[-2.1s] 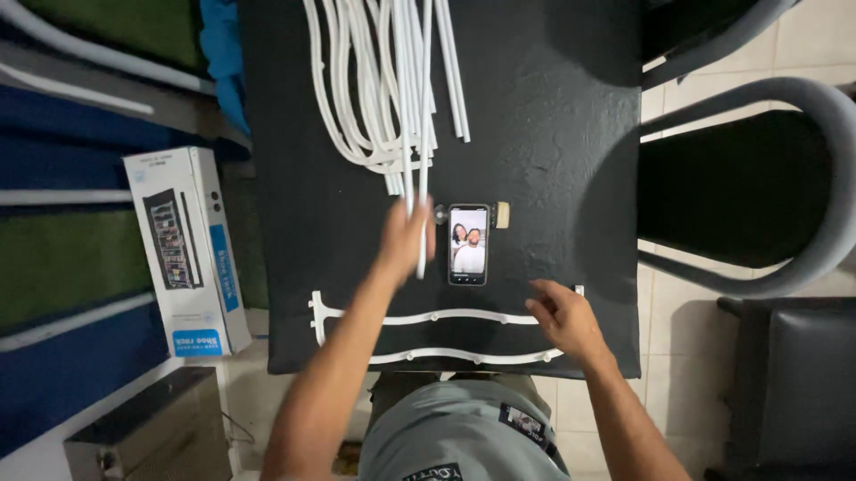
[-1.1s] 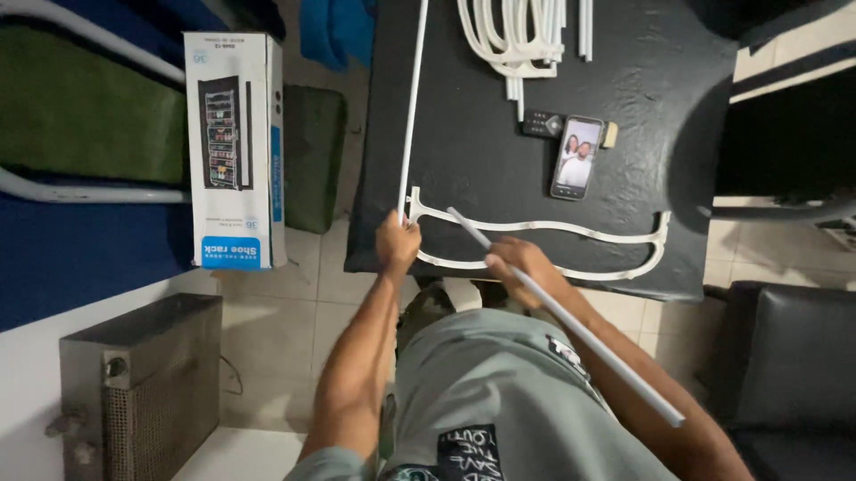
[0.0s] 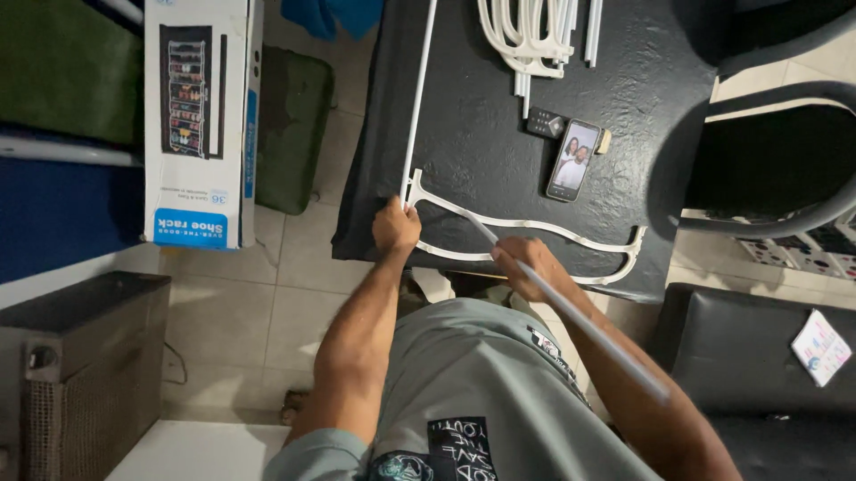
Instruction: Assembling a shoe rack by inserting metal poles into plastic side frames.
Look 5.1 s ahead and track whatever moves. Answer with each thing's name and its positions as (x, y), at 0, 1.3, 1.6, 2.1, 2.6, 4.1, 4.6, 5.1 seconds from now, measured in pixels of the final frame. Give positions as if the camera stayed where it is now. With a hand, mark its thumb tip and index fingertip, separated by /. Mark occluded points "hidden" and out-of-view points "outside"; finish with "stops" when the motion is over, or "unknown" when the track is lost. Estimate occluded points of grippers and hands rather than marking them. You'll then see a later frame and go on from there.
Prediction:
white metal pole: (568, 307) (535, 237) (555, 254) (573, 254) (578, 214) stops
white metal pole: (420, 94) (410, 121) (408, 120) (415, 116) (375, 263) (540, 349) (547, 287) (495, 306)
white wavy plastic side frame: (524, 246) (524, 246) (524, 246) (524, 246) (524, 246) (534, 220) stops
left hand: (409, 210)/(403, 212) (408, 242)/(396, 249) (416, 229)/(408, 235) (412, 227)/(404, 235) (417, 317)/(412, 312) (444, 244)/(438, 237) stops
right hand: (492, 252)/(503, 268) (535, 238)/(521, 227) (544, 235)/(530, 262) (517, 244)/(535, 260) (470, 355)/(478, 276) (496, 323)/(498, 329) (496, 269)/(495, 287) (458, 293)/(469, 296)

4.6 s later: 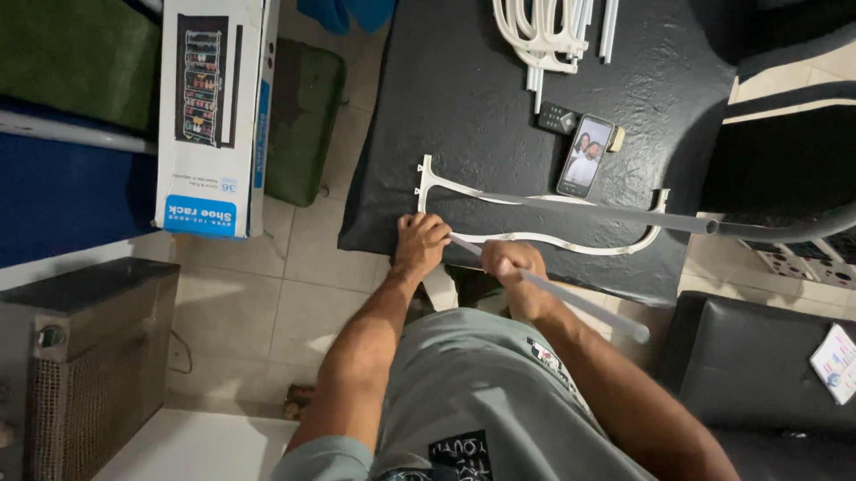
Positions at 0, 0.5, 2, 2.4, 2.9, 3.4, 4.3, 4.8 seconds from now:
white metal pole: (548, 285) (495, 301) (478, 274) stops
white metal pole: (611, 31) (611, 31) outside (713, 27) (673, 196) (754, 276) (709, 296) (714, 227)
white metal pole: (605, 29) (605, 29) outside (657, 49) (638, 178) (702, 236) (546, 183) (558, 178)
left hand: (447, 240)/(448, 234) (449, 240)/(446, 236) (428, 343)/(420, 339) (486, 294)/(476, 286) (637, 293)/(631, 282) (595, 297)/(586, 301) (502, 238)/(494, 231) (507, 237)/(499, 229)
right hand: (497, 263)/(496, 282) (457, 286)/(469, 290) (624, 47)/(624, 44) (669, 144)/(663, 161) (597, 313)/(586, 330) (624, 287)/(620, 292) (619, 244)/(598, 241) (625, 194)/(605, 209)

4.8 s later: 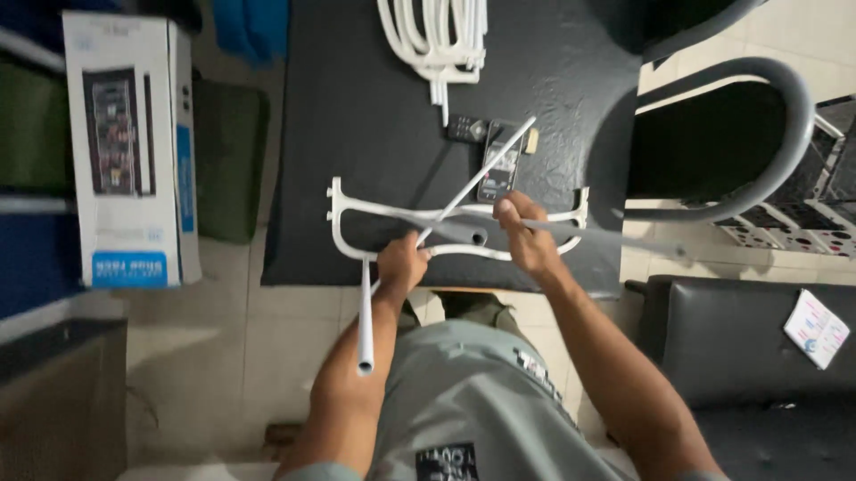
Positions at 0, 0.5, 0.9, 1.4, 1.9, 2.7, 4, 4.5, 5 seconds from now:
white metal pole: (568, 230) (555, 219) (524, 196) stops
white metal pole: (468, 188) (472, 192) (454, 186) (556, 332) (535, 364) (484, 319) (422, 288) stops
left hand: (428, 254)/(421, 246) (423, 255)/(420, 255) (435, 273)/(427, 276) (452, 305)/(451, 301) (443, 258)/(443, 243) (435, 255)/(435, 250) (418, 314)/(410, 305) unknown
right hand: (505, 201)/(493, 218) (481, 199)/(489, 223) (474, 275)/(483, 252) (496, 321)/(480, 325) (500, 334)/(498, 340) (449, 286)/(465, 302) (529, 87)/(532, 82) (488, 3)/outside outside/(557, 18)

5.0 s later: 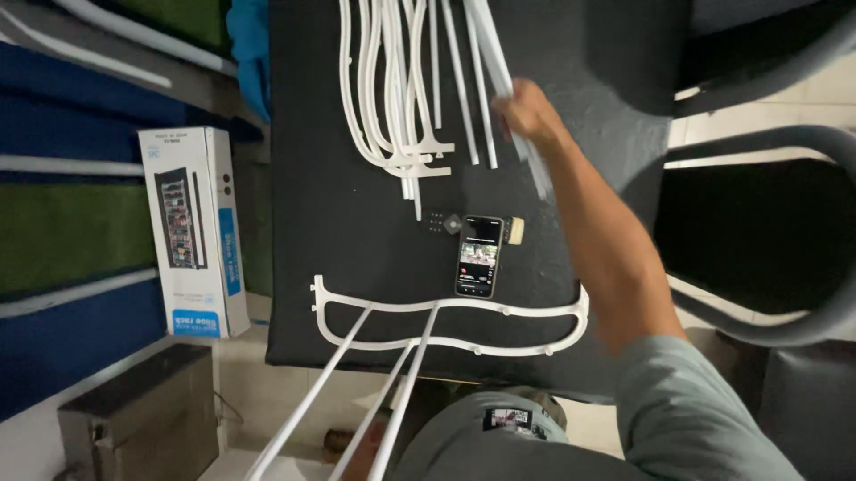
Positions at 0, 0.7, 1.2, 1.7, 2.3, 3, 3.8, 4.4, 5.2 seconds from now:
white metal pole: (508, 94) outside (506, 476) outside outside outside outside stops
white metal pole: (504, 94) (492, 409) (494, 391) (467, 330) (462, 309) (459, 301) (547, 366) outside outside
white metal pole: (511, 94) (500, 352) (494, 355) (469, 308) (469, 287) (465, 281) (542, 334) (448, 292) (452, 266)
white metal pole: (500, 87) (496, 344) (489, 354) (445, 314) (458, 284) (455, 276) (523, 314) (445, 292) (449, 266)
left hand: (413, 477)/(404, 459) (496, 423)/(512, 393) (517, 426)/(514, 421) (451, 375)/(445, 365) (450, 358)/(443, 352) (451, 354)/(441, 351) (474, 403)/(466, 397) (449, 365)/(442, 359) (453, 343)/(445, 343)
right hand: (499, 107)/(507, 130) (469, 453)/(468, 454) (505, 468)/(509, 470) (499, 424)/(489, 414) (465, 400)/(461, 400) (459, 394)/(473, 397) (511, 359)/(511, 362) (563, 435)/(546, 417) (526, 428)/(515, 437)

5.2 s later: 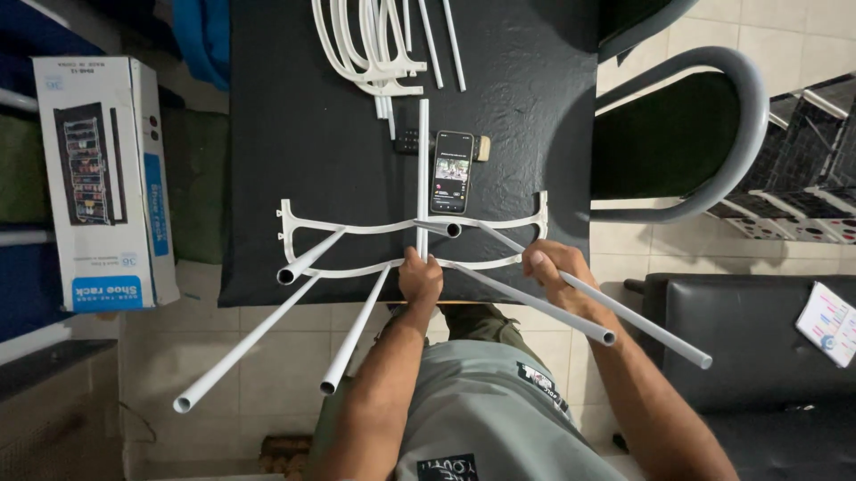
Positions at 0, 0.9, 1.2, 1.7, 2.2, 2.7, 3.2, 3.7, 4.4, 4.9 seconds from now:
white metal pole: (593, 293) (574, 240) (571, 240) (570, 241) (558, 231) stops
white metal pole: (424, 180) (425, 179) (426, 179) (434, 180) (623, 142) (677, 332) (634, 344) (609, 331) (600, 321) (621, 300)
white metal pole: (421, 180) (422, 180) (422, 180) (425, 182) (544, 115) (478, 221) (479, 208) (477, 206) (479, 206) (532, 184)
left hand: (428, 257)/(420, 259) (426, 255)/(419, 257) (426, 257)/(420, 259) (432, 255)/(423, 261) (483, 214)/(473, 213) (437, 279)/(430, 272) (444, 266)/(435, 259) (444, 259)/(433, 256) (443, 264)/(430, 259) (466, 255)/(468, 235)
right hand: (531, 249)/(519, 268) (518, 216)/(510, 237) (505, 227)/(522, 245) (515, 244)/(500, 227) (582, 152)/(567, 160) (610, 277)/(589, 289) (581, 290)/(570, 316) (568, 285)/(553, 294) (541, 282)/(549, 300) (592, 234)/(581, 219)

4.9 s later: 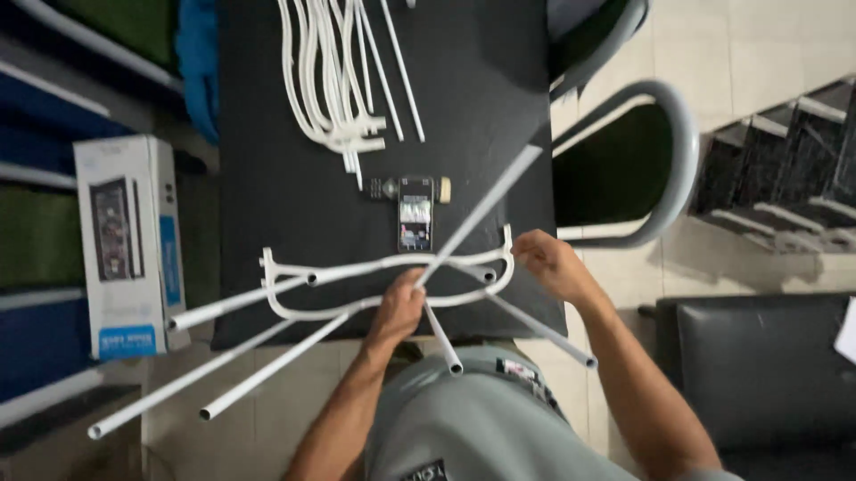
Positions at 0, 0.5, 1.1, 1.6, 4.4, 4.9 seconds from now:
white metal pole: (479, 216) (676, 246) (591, 276) (568, 256) (536, 265) (536, 265)
left hand: (419, 286)/(424, 267) (422, 297)/(430, 277) (425, 306)/(430, 298) (424, 301)/(428, 296) (33, 47)/(42, 49) unknown
right hand: (528, 261)/(519, 248) (618, 223)/(611, 250) (558, 251)/(555, 279) (529, 244)/(536, 266) unknown

